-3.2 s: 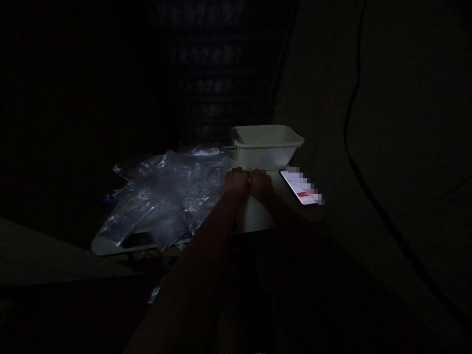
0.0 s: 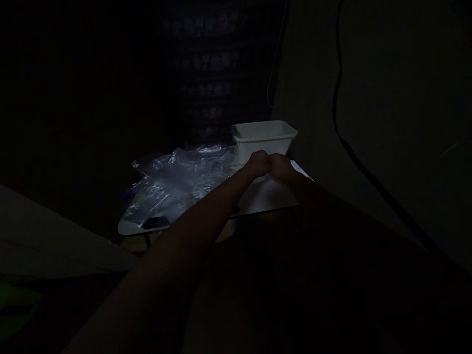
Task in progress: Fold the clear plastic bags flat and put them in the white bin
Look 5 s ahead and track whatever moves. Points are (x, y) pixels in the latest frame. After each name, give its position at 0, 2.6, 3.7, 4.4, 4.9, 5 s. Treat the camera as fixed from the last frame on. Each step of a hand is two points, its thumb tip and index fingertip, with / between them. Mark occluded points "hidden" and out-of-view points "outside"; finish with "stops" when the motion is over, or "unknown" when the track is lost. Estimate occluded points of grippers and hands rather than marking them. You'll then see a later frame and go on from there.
clear plastic bag: (262, 185) (247, 183) (243, 182) (247, 178) stops
right hand: (266, 168)/(265, 169) (250, 157)/(254, 162) (251, 169)/(247, 172) (259, 171)/(254, 165) (258, 174)/(253, 169) (258, 171)/(256, 172)

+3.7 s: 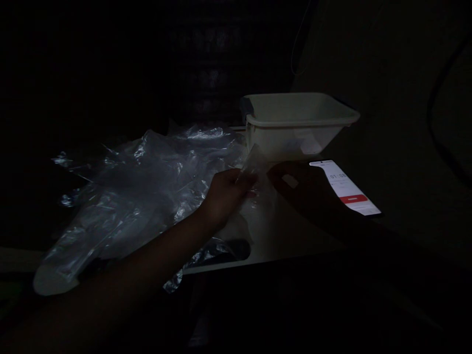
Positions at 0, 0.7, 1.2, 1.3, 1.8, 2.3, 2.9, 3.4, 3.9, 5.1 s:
clear plastic bag: (257, 199) (266, 193) (266, 194) (268, 194) (274, 196) (265, 201) (269, 193) (281, 200) (285, 204) (271, 195)
left hand: (259, 177)/(257, 184) (258, 174)/(251, 180) (261, 183)/(256, 187) (258, 186)/(258, 181) (265, 178)/(267, 184) (263, 177)/(266, 186) (254, 175)/(256, 183) (264, 188)/(274, 190) (259, 180)/(265, 179) (286, 241)/(275, 208)
right hand: (272, 177)/(265, 180) (288, 182)/(279, 168) (284, 185)/(276, 175) (286, 182)/(280, 181) (289, 186)/(287, 169) (274, 194)/(270, 179) (294, 174)/(286, 178) (286, 199)/(275, 152) (312, 189)/(316, 184) (329, 198)/(321, 198)

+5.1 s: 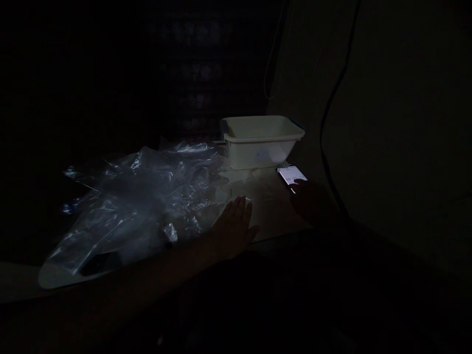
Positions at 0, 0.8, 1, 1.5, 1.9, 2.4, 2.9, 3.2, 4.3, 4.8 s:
left hand: (259, 229)/(251, 206) (260, 224)/(255, 209) (258, 223)/(254, 209) (258, 230)/(258, 212) (259, 230)/(259, 212) (259, 221)/(255, 207) (256, 218)/(253, 203) (246, 212)/(245, 199) (244, 215)/(243, 201) (246, 215)/(242, 203)
right hand: (291, 195)/(287, 195) (249, 181)/(245, 182) (249, 181)/(243, 180) (240, 186)/(239, 181) (240, 180)/(234, 174) (257, 181)/(251, 176) (259, 179)/(254, 178) (265, 182)/(260, 182) (261, 189)/(256, 188) (259, 188)/(253, 188)

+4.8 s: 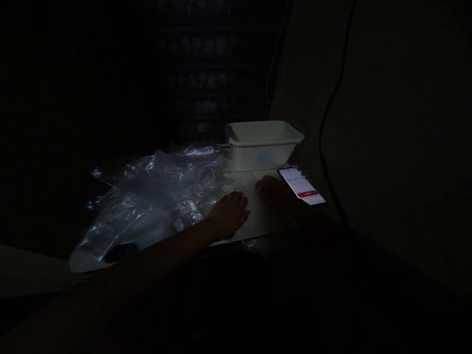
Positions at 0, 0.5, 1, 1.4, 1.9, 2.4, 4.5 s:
left hand: (250, 213)/(246, 202) (251, 210)/(246, 200) (264, 228)/(264, 210) (235, 170)/(236, 169) (239, 173)/(239, 174) (276, 229)/(268, 228) (275, 225)/(268, 214)
right hand: (261, 188)/(257, 189) (280, 181)/(274, 184) (274, 186)/(273, 190) (276, 184)/(275, 187) (273, 181)/(270, 183) (284, 182)/(284, 182) unknown

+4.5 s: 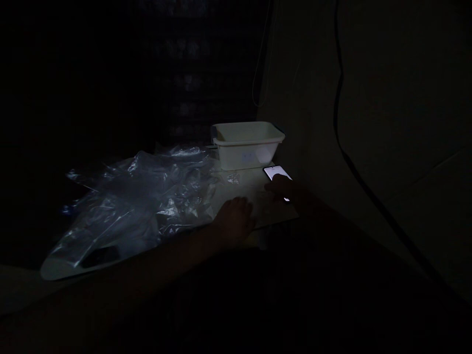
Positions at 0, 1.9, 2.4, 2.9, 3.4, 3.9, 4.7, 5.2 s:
clear plastic bag: (238, 194) (245, 197) (248, 198) (238, 197) (236, 195) stops
left hand: (258, 221)/(252, 210) (249, 207)/(247, 198) (248, 207)/(248, 196) (229, 200)/(228, 199) (222, 197)/(217, 200) (230, 204)/(231, 194) (232, 199)/(227, 196) (236, 201)/(231, 200)

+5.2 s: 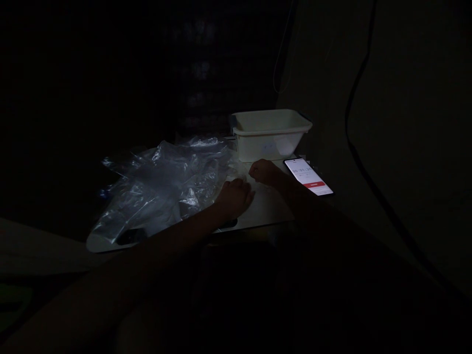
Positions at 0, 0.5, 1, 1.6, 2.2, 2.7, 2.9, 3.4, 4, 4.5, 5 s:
clear plastic bag: (253, 191) (249, 190) (250, 190) (245, 188) (246, 188) (247, 187) (248, 187) (256, 186) (259, 191) (265, 195) (265, 196)
left hand: (255, 194)/(249, 192) (250, 196)/(245, 184) (252, 196)/(250, 184) (259, 206)/(259, 189) (258, 206)/(259, 189) (259, 210)/(260, 189) (258, 209)/(262, 189) (254, 193)/(249, 177) (251, 192)/(248, 192) (242, 229)/(260, 200) (252, 206)/(259, 202)
right hand: (253, 174)/(251, 176) (253, 172)/(253, 176) (253, 172)/(251, 175) (245, 176)/(241, 177) (244, 178)/(242, 181) (238, 171)/(240, 172) (250, 174)/(246, 172) (270, 172)/(267, 175) (268, 179)/(267, 188) (288, 187)/(277, 184) (284, 201)/(276, 193)

